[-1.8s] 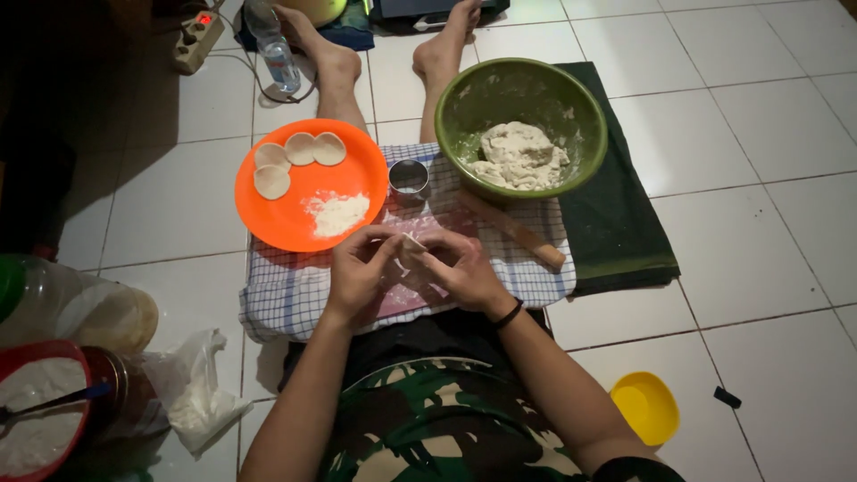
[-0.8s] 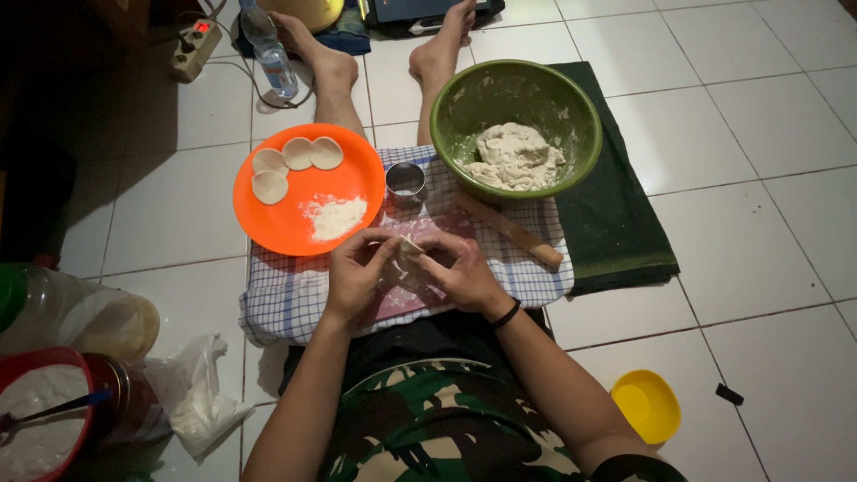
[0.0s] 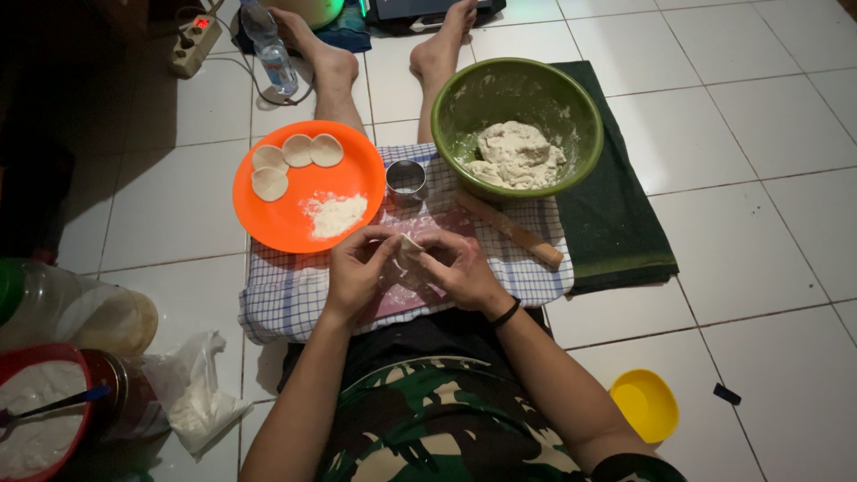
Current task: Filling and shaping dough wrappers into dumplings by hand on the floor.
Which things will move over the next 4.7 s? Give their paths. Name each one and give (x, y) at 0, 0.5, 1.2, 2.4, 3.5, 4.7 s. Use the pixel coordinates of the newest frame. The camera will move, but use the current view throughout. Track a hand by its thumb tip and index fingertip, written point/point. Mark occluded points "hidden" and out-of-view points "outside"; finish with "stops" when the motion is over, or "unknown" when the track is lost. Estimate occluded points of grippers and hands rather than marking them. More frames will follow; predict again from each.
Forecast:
left hand: (399, 236)/(397, 232) (389, 231)/(390, 222) (397, 239)/(394, 236) (413, 252)/(405, 244) (389, 233)/(391, 230) (414, 253)/(412, 237)
right hand: (412, 260)/(407, 249) (409, 259)/(405, 246) (409, 256)/(408, 249) (411, 266)/(409, 247) (407, 256)/(412, 233) (476, 223)/(473, 219)

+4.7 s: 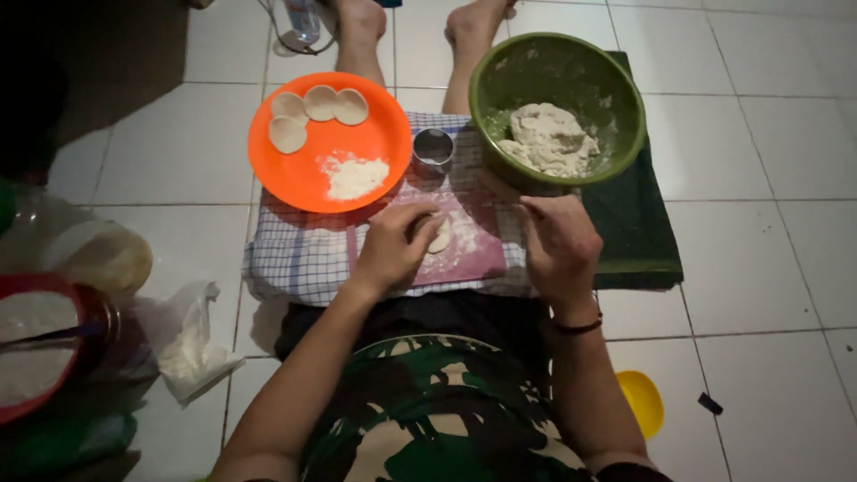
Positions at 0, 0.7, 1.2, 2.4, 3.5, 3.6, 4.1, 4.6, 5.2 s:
small flat dough piece: (437, 236) (382, 182) (380, 184) (433, 244) (436, 247) (437, 248) (442, 251) (448, 249) (451, 254)
left hand: (441, 226)/(441, 209) (427, 256)/(423, 249) (429, 260)/(425, 245) (425, 221)/(435, 212) (435, 228)/(437, 213) (436, 230)/(440, 213) (442, 234)/(434, 221) (443, 253)/(438, 229) (445, 234)/(448, 225)
right hand: (518, 205)/(516, 200) (387, 178)/(392, 165) (380, 159)/(388, 162) (446, 233)/(449, 226) (442, 241)/(446, 234) (443, 235)/(448, 231) (454, 236)/(454, 229) (460, 229)/(462, 223) (471, 222)/(467, 222)

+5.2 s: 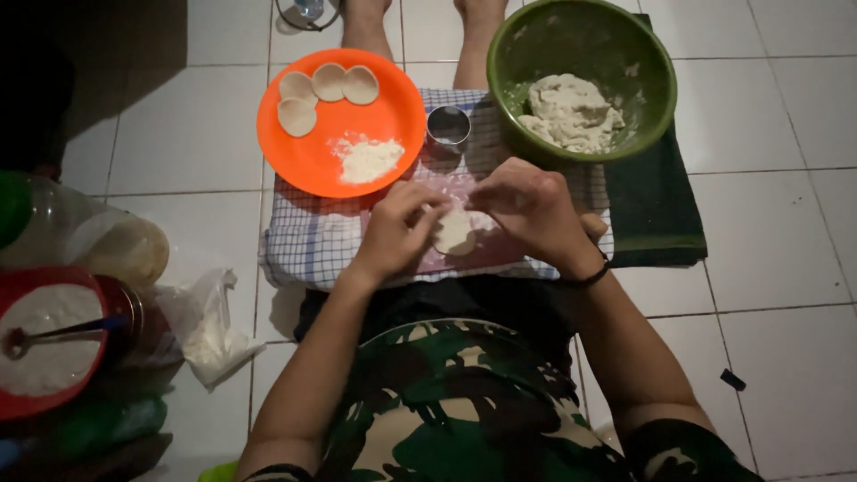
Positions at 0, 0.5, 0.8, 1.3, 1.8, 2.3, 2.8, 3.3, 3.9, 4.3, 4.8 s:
wooden rolling pin: (560, 198) (560, 198) (560, 198) (560, 198) (560, 198) (560, 198) (545, 193) (491, 209) (457, 228) (454, 210) (454, 208)
left hand: (447, 212)/(451, 203) (432, 201)/(437, 192) (427, 199)/(432, 191) (438, 209)/(436, 196) (437, 207)/(438, 200) (448, 240)/(447, 217) (443, 225)/(440, 225) (431, 201)/(431, 184) (449, 225)/(437, 223) (452, 196)/(441, 197) (449, 189)/(439, 190)
right hand: (473, 198)/(469, 197) (462, 223)/(451, 218) (463, 248)/(460, 240) (457, 251)/(453, 231) (451, 243)/(449, 210) (456, 229)/(453, 222) (546, 220)/(560, 211) (505, 228)/(502, 210) (474, 233)/(472, 230) (477, 211)/(470, 208) (474, 203)/(471, 203)

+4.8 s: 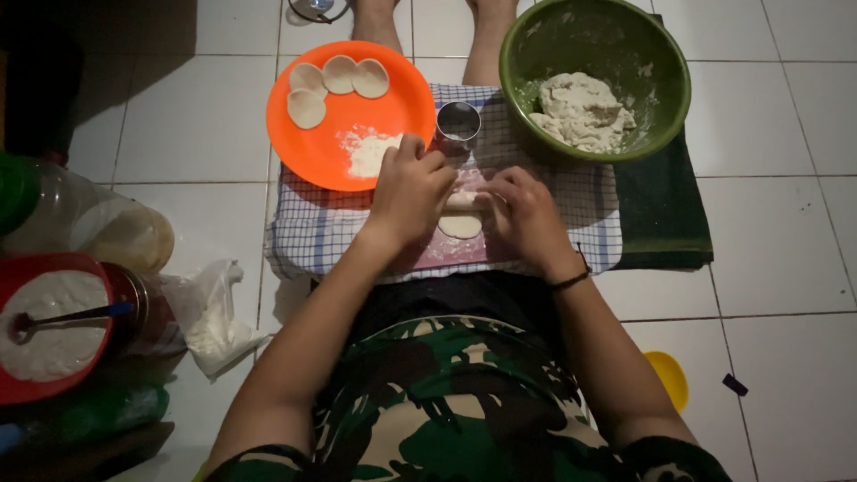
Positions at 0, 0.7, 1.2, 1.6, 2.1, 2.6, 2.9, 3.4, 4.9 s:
wooden rolling pin: (463, 201) (465, 234) (534, 188) (524, 190) (513, 191) (458, 229) (457, 217) (455, 203) (462, 228)
left hand: (459, 182)/(449, 182) (451, 241)/(443, 242) (464, 216)/(461, 192) (457, 208)/(460, 197) (437, 219)/(433, 213) (443, 242)/(440, 230) (444, 222)/(437, 217) (442, 195)/(434, 194) (450, 232)/(447, 229)
right hand: (484, 196)/(481, 196) (487, 245)/(475, 230) (546, 215)/(549, 187) (535, 212)/(538, 186) (526, 213)/(531, 188) (485, 235)/(475, 228) (480, 216)/(480, 215) (477, 202)/(474, 197) (486, 229)/(481, 229)

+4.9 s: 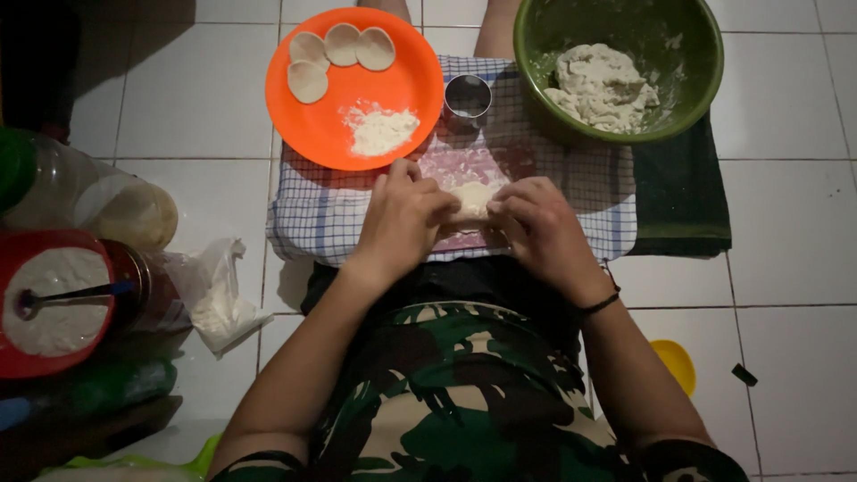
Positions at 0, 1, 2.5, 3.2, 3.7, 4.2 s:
wooden rolling pin: (471, 214) (544, 153) (480, 189) (464, 217) (466, 226) (484, 224)
left hand: (459, 217)/(455, 215) (465, 196)/(460, 177) (470, 196)/(464, 191) (451, 217)/(442, 212) (451, 224)/(442, 224) (414, 191)/(419, 180)
right hand: (496, 215)/(491, 216) (544, 185)/(562, 160) (506, 208)/(490, 184) (492, 222)/(483, 222) (492, 232)/(488, 227) (514, 246)/(509, 227)

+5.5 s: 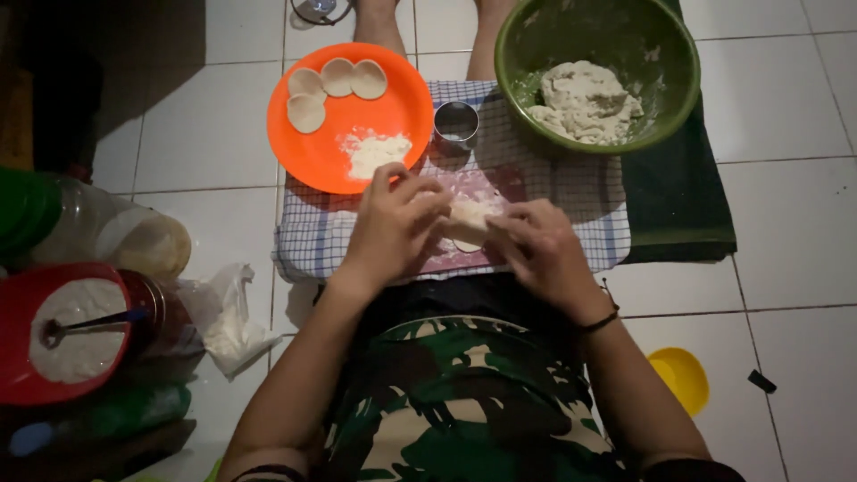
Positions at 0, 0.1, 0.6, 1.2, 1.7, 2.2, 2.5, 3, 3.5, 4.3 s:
small flat dough piece: (469, 226) (469, 226) (469, 226) (469, 226) (469, 226) (481, 234) (477, 246) (468, 230) stops
wooden rolling pin: (473, 229) (470, 223) (468, 206) (467, 233) (467, 243) (527, 178) (519, 182) (473, 220) (467, 204) (520, 163)
left hand: (447, 222)/(451, 203) (449, 232)/(451, 217) (455, 203)/(446, 199) (452, 232)/(442, 237) (430, 241)/(434, 222) (482, 235)/(474, 207) (475, 231)/(465, 222) (451, 230)/(452, 207) (453, 197)/(447, 197) (458, 229)/(456, 210)
right hand: (499, 243)/(490, 223) (492, 239)/(487, 228) (499, 211)/(495, 207) (493, 234)/(489, 223) (497, 256)/(492, 237) (540, 209)/(549, 184) (534, 210)/(545, 187) (505, 238)/(491, 225) (496, 219)/(485, 200) (524, 191)/(533, 169)

